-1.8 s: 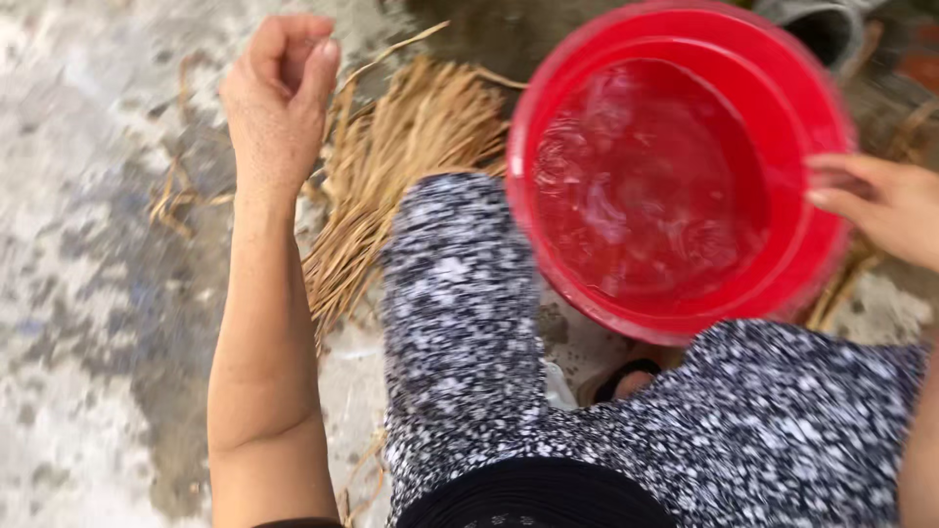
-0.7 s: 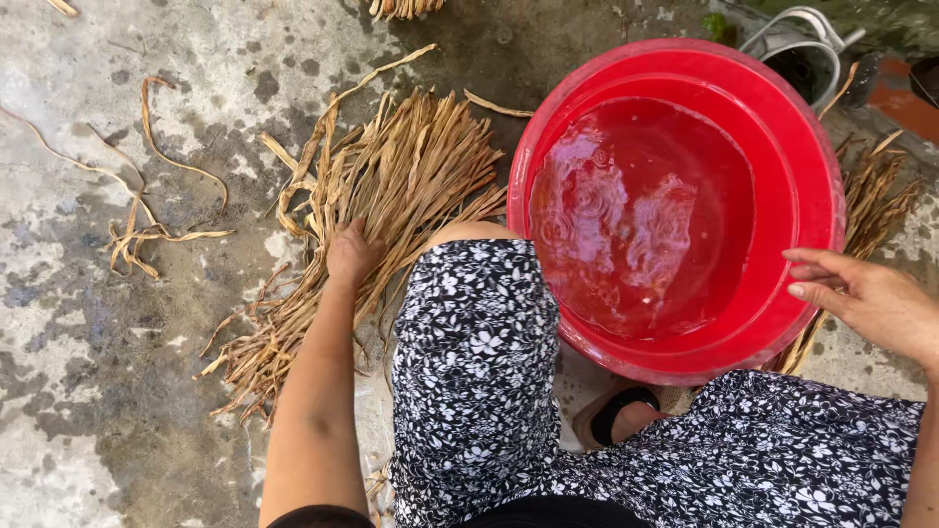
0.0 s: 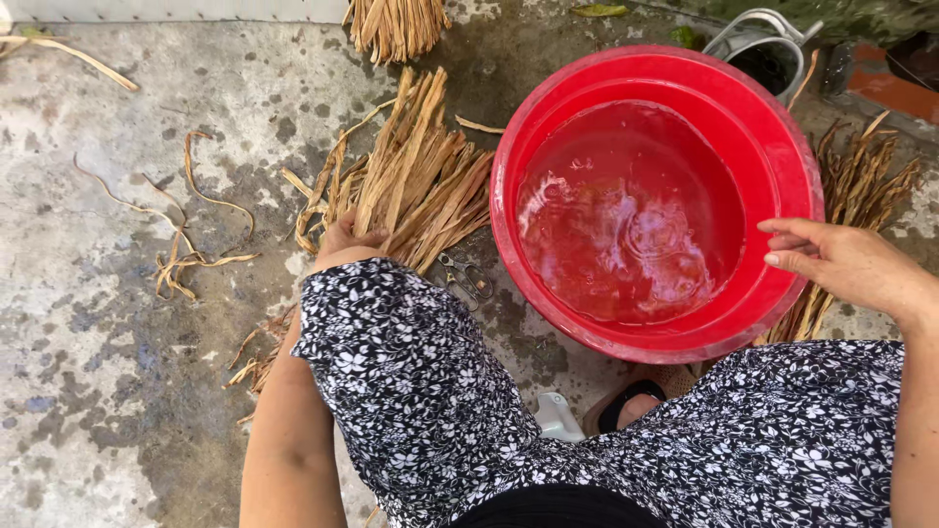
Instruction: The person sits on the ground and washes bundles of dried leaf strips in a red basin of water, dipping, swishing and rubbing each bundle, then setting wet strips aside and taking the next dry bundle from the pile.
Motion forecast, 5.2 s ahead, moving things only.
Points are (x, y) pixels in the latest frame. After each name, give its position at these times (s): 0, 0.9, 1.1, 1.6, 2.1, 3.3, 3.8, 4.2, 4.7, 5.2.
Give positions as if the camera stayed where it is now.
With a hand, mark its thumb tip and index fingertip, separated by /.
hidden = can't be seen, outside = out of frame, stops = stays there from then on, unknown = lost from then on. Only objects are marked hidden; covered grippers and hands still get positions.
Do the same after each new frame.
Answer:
bundle of dried leaf strips: (374, 205) (314, 170) (317, 142) (449, 155) (588, 170) (738, 176) (591, 172) (638, 189) (624, 183) (631, 192)
left hand: (394, 226)/(381, 207) (339, 198)/(335, 171) (328, 179)/(317, 153) (490, 180)/(480, 143) (574, 206)/(597, 164) (317, 135)/(328, 131) (429, 7)/(455, 25) outside/(682, 8) (572, 247)/(544, 236) (599, 255)/(585, 263)
right hand: (773, 260)/(768, 228) (767, 265)/(763, 228) (764, 263)/(762, 227) (704, 256)/(796, 119) (638, 205)/(653, 181) (699, 208)/(702, 215) (567, 244)/(581, 218) (597, 226)/(613, 215) (560, 246)/(571, 236) (591, 228)/(584, 237)

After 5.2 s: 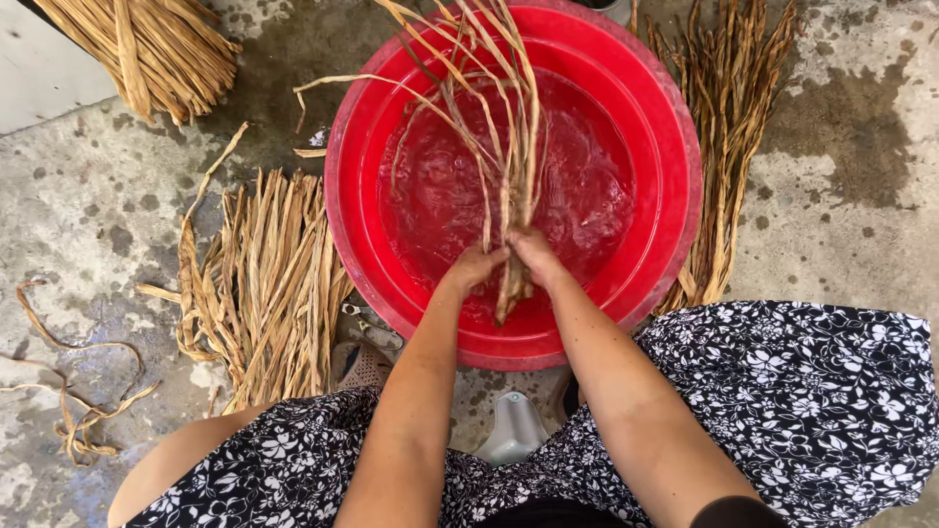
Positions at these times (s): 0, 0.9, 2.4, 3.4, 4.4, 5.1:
bundle of dried leaf strips: (516, 169) (540, 190) stops
left hand: (515, 239)/(507, 247) (489, 266)/(495, 278) (248, 255)/(272, 250) (435, 248)/(435, 252) (424, 272)/(436, 286) (202, 246)/(237, 228)
right hand: (496, 215)/(495, 221) (469, 226)/(473, 252) (588, 178)/(555, 194) (425, 227)/(421, 240) (457, 205)/(428, 231) (619, 174)/(589, 180)

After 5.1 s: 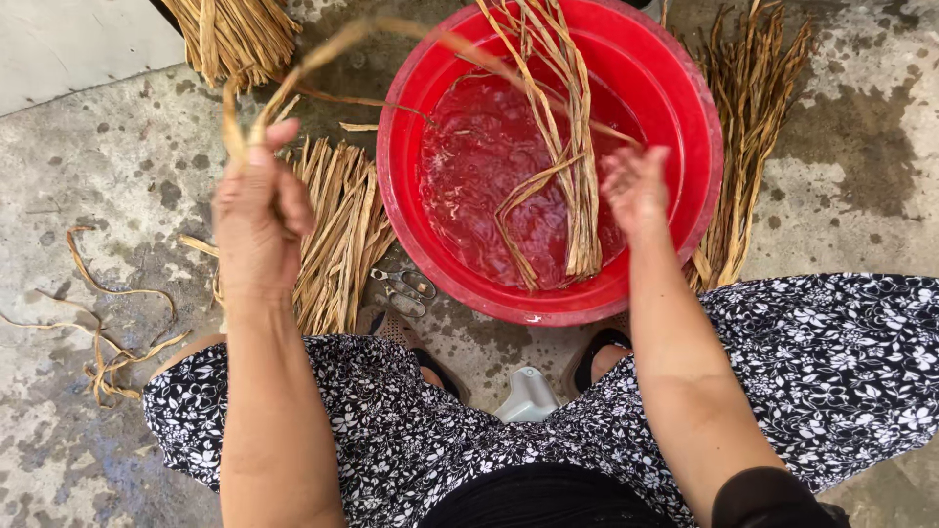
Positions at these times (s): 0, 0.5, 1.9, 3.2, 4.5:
bundle of dried leaf strips: (575, 139) (575, 139) (575, 139) (575, 139) (284, 162)
left hand: (275, 151)/(306, 142) (457, 216)/(462, 219) (470, 247)/(471, 272) (466, 210)/(462, 200) (308, 158)/(317, 148)
right hand: (644, 152)/(614, 158) (529, 232)/(535, 236) (552, 184)/(551, 189) (474, 195)/(464, 205) (544, 236)/(553, 226)

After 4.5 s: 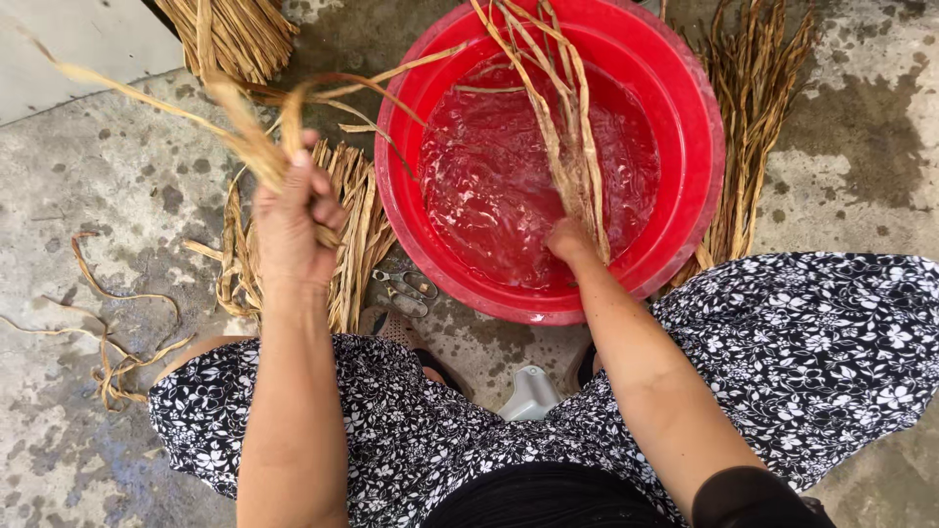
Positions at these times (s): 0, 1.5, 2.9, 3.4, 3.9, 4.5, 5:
bundle of dried leaf strips: (271, 158) (458, 184) (429, 190) (458, 187) (420, 194) (378, 160) (417, 179)
left hand: (299, 155)/(309, 144) (489, 212)/(485, 208) (459, 218)/(455, 212) (478, 216)/(481, 224) (442, 236)/(450, 249) (399, 177)/(411, 167) (445, 201)/(453, 199)
right hand: (543, 230)/(552, 220) (511, 163)/(507, 156) (524, 212)/(517, 217) (477, 179)/(474, 202) (593, 169)/(581, 183) (492, 205)/(493, 207) (528, 195)/(521, 203)

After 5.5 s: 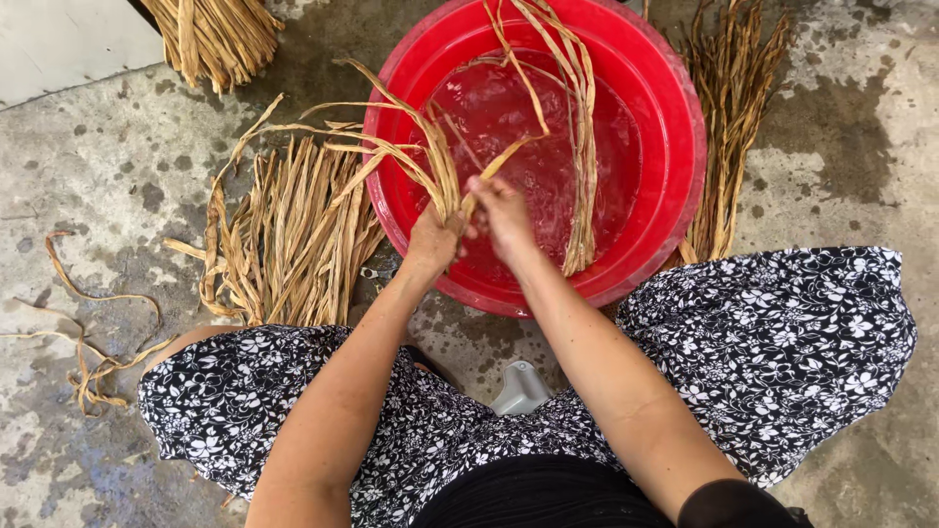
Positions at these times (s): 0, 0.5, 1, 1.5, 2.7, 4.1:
bundle of dried leaf strips: (440, 176) (387, 165) (345, 163) (446, 184) (459, 216) (423, 181)
left hand: (468, 202)/(470, 199) (412, 214)/(419, 232) (375, 168)/(379, 173) (478, 213)/(478, 212) (467, 254)/(470, 273) (459, 205)/(457, 200)
right hand: (467, 167)/(463, 182) (582, 168)/(569, 177) (531, 228)/(535, 228) (479, 178)/(473, 180) (539, 177)/(525, 183) (539, 187)/(540, 196)

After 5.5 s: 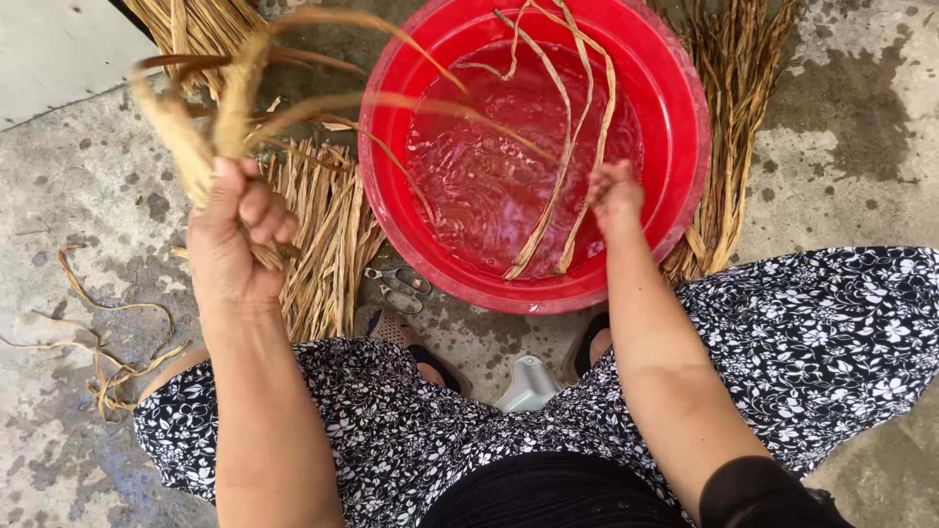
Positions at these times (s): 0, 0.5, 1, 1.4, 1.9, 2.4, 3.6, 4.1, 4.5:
bundle of dried leaf strips: (213, 147) (403, 176) (458, 181) (370, 188) (378, 165) (432, 177) (423, 182) (442, 179) (335, 179)
left hand: (242, 164)/(263, 174) (438, 194)/(432, 191) (480, 231)/(483, 240) (396, 240)/(409, 250) (418, 187)/(418, 181) (463, 218)/(456, 205) (462, 210)/(454, 202) (474, 223)/(475, 235) (383, 229)/(372, 234)
right hand: (610, 156)/(591, 167) (530, 190)/(529, 187) (486, 183)/(477, 199) (603, 166)/(592, 166) (524, 210)/(536, 208) (477, 190)/(472, 195) (508, 185)/(496, 190) (474, 184)/(466, 197) (613, 149)/(598, 163)

